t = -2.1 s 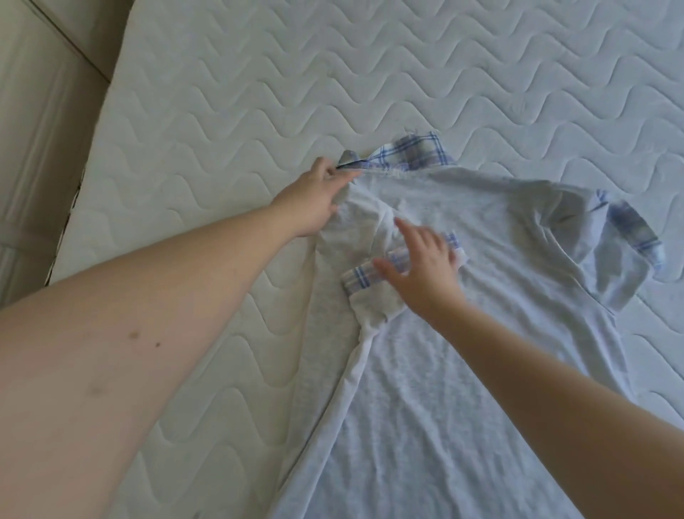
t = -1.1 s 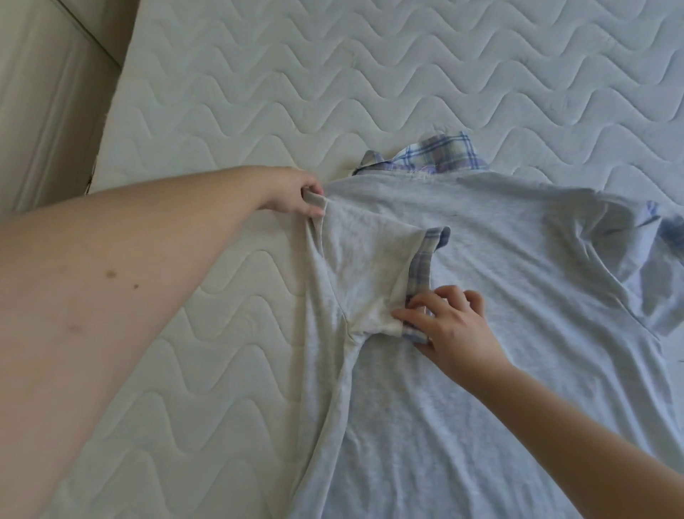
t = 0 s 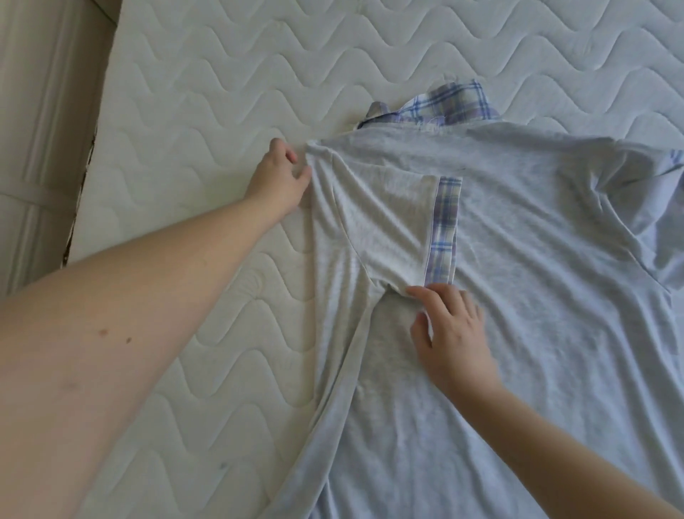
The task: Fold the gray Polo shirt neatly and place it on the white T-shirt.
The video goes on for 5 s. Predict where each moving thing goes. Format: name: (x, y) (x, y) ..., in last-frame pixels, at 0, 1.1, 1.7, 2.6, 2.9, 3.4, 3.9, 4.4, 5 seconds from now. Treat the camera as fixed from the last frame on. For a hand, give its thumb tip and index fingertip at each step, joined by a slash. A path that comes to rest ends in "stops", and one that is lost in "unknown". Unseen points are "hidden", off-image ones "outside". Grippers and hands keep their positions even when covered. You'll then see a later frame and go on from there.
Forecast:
gray polo shirt with plaid collar: (508, 364) (476, 402) (481, 475) (501, 476) (497, 464) (486, 428) (493, 390) (508, 324) (481, 345)
left hand: (307, 168)/(290, 165) outside outside outside outside outside/(313, 473) (326, 421)/(317, 420) (284, 217)/(287, 203) (324, 155)/(323, 154)
right hand: (423, 317)/(411, 293) (300, 433)/(310, 425) outside outside outside (358, 482)/(361, 428) (352, 401)/(358, 385) (410, 268)/(448, 254) (433, 239)/(443, 247)

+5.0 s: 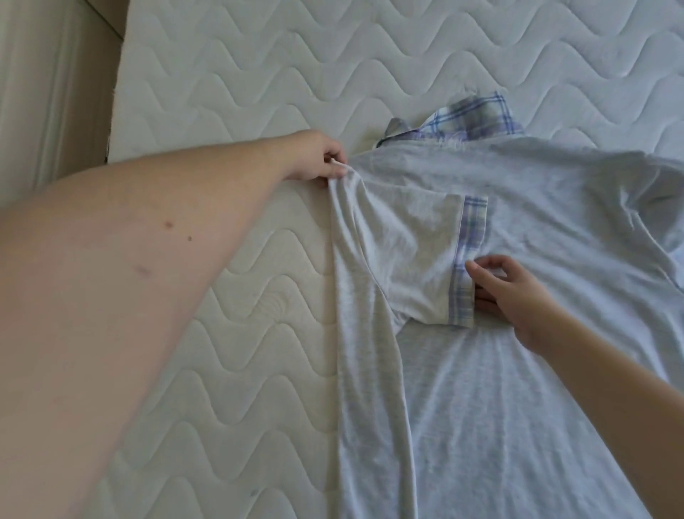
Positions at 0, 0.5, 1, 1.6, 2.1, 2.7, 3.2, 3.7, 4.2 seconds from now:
gray polo shirt with plaid collar: (513, 369) (518, 379) (541, 371) (532, 382) (532, 390) (539, 415) (536, 440) (540, 467) (553, 434)
left hand: (343, 173)/(341, 171) (363, 163)/(336, 162) (362, 155)/(348, 143) (333, 182)/(337, 190) (359, 326)/(356, 323) (359, 459)/(361, 458) outside outside outside
right hand: (462, 263)/(469, 267) (475, 286)/(484, 304) (436, 305)/(450, 330) (372, 351)/(377, 351) (356, 421)/(346, 418) outside outside outside outside

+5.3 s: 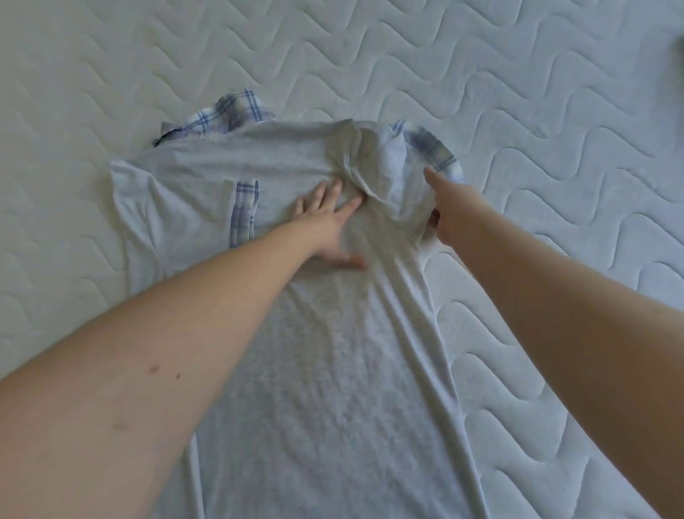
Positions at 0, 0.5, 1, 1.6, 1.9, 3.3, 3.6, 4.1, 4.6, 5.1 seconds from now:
gray polo shirt with plaid collar: (315, 348) (311, 312) (296, 312) (260, 326) (269, 331) (250, 358) (240, 373) (233, 390) (234, 406) (236, 399)
left hand: (364, 266)/(358, 191) (363, 181)/(351, 130) (324, 105)/(324, 118) (283, 190)/(272, 199) (262, 212)/(259, 180) (365, 423)/(358, 424) (328, 446)/(336, 442) outside/(344, 517) outside outside
right hand: (417, 166)/(421, 186) (459, 198)/(458, 197) (395, 160)/(373, 163) (279, 301)/(288, 254) (370, 332)/(363, 284) outside outside outside outside outside

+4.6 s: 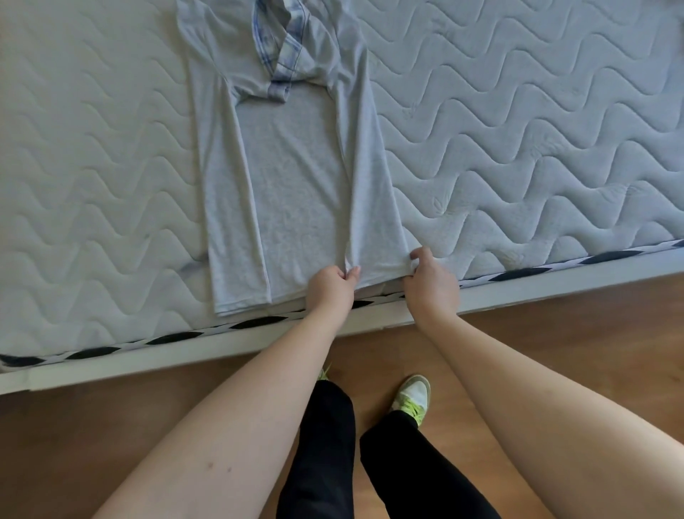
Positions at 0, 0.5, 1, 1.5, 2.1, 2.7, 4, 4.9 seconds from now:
gray polo shirt with plaid collar: (291, 134) (293, 125) (286, 118) (283, 110) (282, 98) (286, 107) (282, 98) (287, 104)
left hand: (355, 263)/(346, 287) (337, 261)/(332, 278) (301, 204)/(306, 211) (347, 163)/(338, 166) (326, 143)/(319, 155) (297, 4)/(260, 5) (280, 39)/(249, 7) (260, 65)/(262, 73)
right hand: (418, 277)/(412, 261) (424, 275)/(423, 263) (388, 211)/(390, 191) (382, 179)/(388, 165) (380, 163)/(386, 160) (341, 70)/(347, 50) (323, 61)/(325, 47) (331, 70)/(331, 54)

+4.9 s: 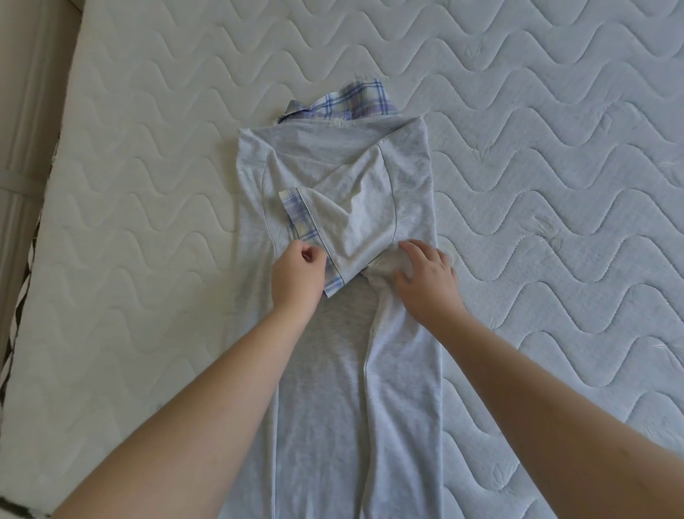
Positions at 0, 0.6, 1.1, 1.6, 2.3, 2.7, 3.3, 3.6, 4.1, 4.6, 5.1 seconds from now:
gray polo shirt with plaid collar: (337, 316) (342, 303) (344, 292) (336, 287) (338, 294) (342, 294) (345, 292) (326, 311) (323, 323) (327, 303) (311, 319)
left hand: (315, 248)/(316, 259) (413, 147)/(392, 128) (433, 123)/(422, 124) (380, 129)/(385, 116) (246, 129)/(257, 134) (252, 126)/(252, 141) (255, 132)/(250, 128) (250, 168)/(248, 180) (248, 206)/(238, 211) (250, 319)/(250, 321) (220, 388)/(239, 399)
right hand: (397, 268)/(402, 239) (436, 206)/(442, 192) (416, 180)/(429, 183) (436, 180)/(432, 182) (288, 179)/(285, 159) (306, 166)/(318, 169) (326, 158)/(326, 142) (290, 268)/(289, 248) (310, 282)/(295, 255) (266, 307)/(274, 315) (246, 423)/(245, 419)

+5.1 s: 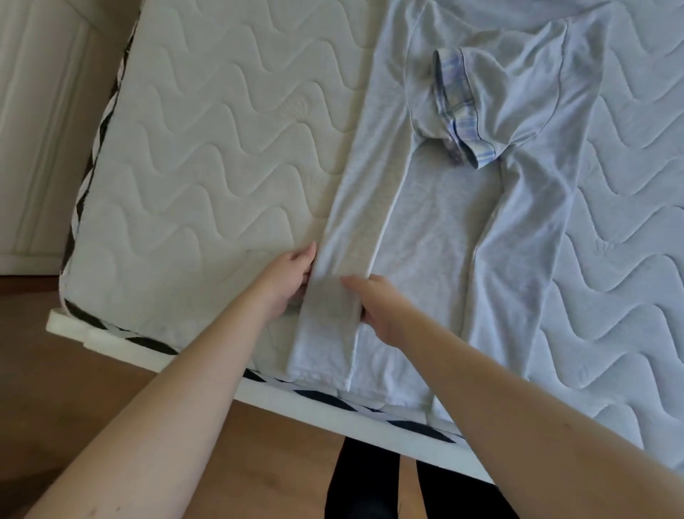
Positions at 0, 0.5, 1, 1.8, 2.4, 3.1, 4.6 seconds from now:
gray polo shirt with plaid collar: (449, 182) (438, 189) (454, 198) (500, 374) outside (522, 355) (455, 217)
left hand: (315, 245)/(329, 263) (329, 342)/(320, 328) (311, 356)/(302, 344) outside/(299, 486) outside (283, 430)/(283, 444) (423, 102)/(415, 93)
right hand: (342, 280)/(337, 280) (373, 352)/(372, 354) (481, 406)/(496, 430) outside outside outside (536, 123)/(542, 120)

